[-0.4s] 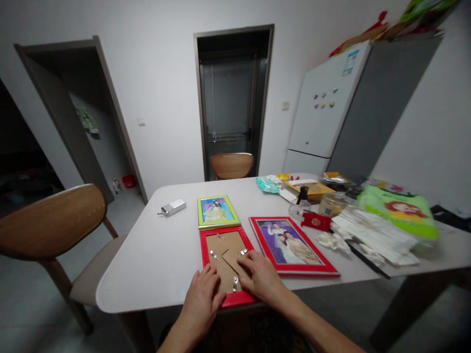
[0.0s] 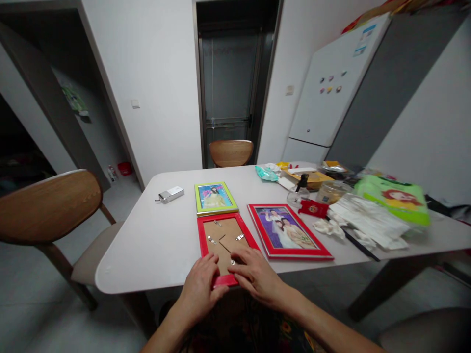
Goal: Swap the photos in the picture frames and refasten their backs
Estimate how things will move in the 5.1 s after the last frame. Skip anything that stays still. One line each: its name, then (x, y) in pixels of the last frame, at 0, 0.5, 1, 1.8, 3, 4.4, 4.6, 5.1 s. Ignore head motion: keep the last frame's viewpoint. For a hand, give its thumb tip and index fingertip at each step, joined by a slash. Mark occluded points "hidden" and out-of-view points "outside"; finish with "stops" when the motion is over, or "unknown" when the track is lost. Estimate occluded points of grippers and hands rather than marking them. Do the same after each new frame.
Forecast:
red picture frame: (229, 247) (228, 248) (226, 249) (226, 250) (245, 221) (286, 229) stops
wedding couple photo: hidden hidden hidden hidden (253, 220) (286, 228) stops
green picture frame: (215, 197) (215, 197) (215, 197) (215, 197) (215, 197) (217, 194) (223, 197) (221, 252)
brown frame backing board with stand: hidden hidden hidden hidden hidden hidden (232, 217) (221, 249)
left hand: (224, 287)/(222, 275) (221, 289)/(220, 273) (221, 289)/(219, 264) (221, 293)/(220, 270) (268, 265)/(248, 239) (208, 215)/(204, 208) (214, 218)/(210, 210) (201, 247)/(198, 232)
right hand: (236, 272)/(229, 270) (240, 243)/(238, 241) (227, 242)/(223, 239) (216, 223)/(216, 227) (267, 249)/(258, 243) unknown

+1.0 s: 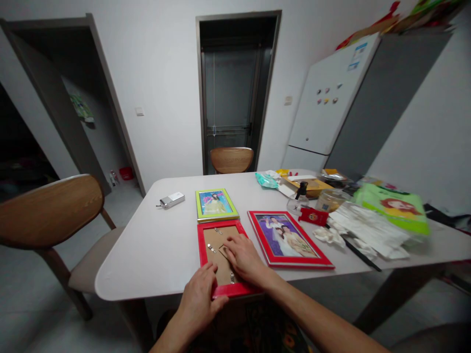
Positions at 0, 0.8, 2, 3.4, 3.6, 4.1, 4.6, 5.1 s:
red picture frame: (227, 257) (227, 258) (249, 229) (287, 236) stops
wedding couple photo: hidden hidden (254, 228) (287, 236) stops
green picture frame: (216, 204) (216, 204) (216, 204) (218, 200) (225, 204) (223, 259) (220, 260) (222, 263)
brown frame backing board with stand: hidden hidden hidden hidden (234, 223) (223, 257) (218, 257) (221, 260)
left hand: (222, 298)/(220, 272) (222, 302)/(220, 278) (269, 273)/(248, 246) (209, 223)/(205, 215) (215, 225)/(211, 217) (202, 255)/(199, 239) (199, 267)/(191, 246) (196, 267)/(194, 246)
right hand: (227, 249)/(223, 247) (217, 231)/(217, 235) (267, 257)/(258, 251) unknown

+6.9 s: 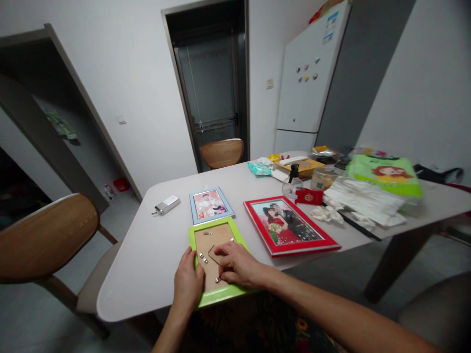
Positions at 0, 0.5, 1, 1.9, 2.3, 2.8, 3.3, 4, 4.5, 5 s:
green picture frame: (221, 260) (220, 260) (223, 266) (230, 249) (234, 248) (230, 254) (228, 257) stops
photo of woman in yellow dress: hidden hidden hidden (227, 243) (228, 240) (192, 250) (192, 263) (200, 261) (200, 257) (206, 230)
brown frame backing board with stand: (219, 257) (215, 259) (194, 258) (149, 284) stops
left hand: (197, 264)/(195, 251) (197, 264)/(196, 249) (184, 246)/(186, 250) (216, 242)/(208, 233) (244, 228)/(226, 210) (181, 246)/(177, 231) (181, 268)/(180, 261) (190, 265)/(189, 260) unknown
right hand: (222, 280)/(220, 278) (225, 262)/(219, 258) (212, 247)/(209, 238) (238, 223)/(238, 205) (236, 217)/(233, 201) (244, 231)/(240, 217) (243, 236)/(241, 234) (214, 249)/(205, 239) (216, 244)/(211, 232) (204, 236)/(202, 223)

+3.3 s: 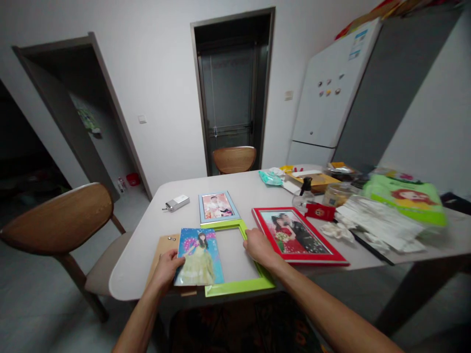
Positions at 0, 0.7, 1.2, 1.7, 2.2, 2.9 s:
photo of woman in yellow dress: (199, 257) (207, 256) (207, 253) (217, 227) (232, 237) (232, 252)
left hand: (188, 259)/(188, 254) (198, 257)/(197, 253) unknown
right hand: (249, 240)/(248, 238) (221, 247)/(213, 237) (223, 242)/(219, 231) (215, 232)/(213, 221) (244, 232)/(235, 225) (238, 239)/(239, 238)

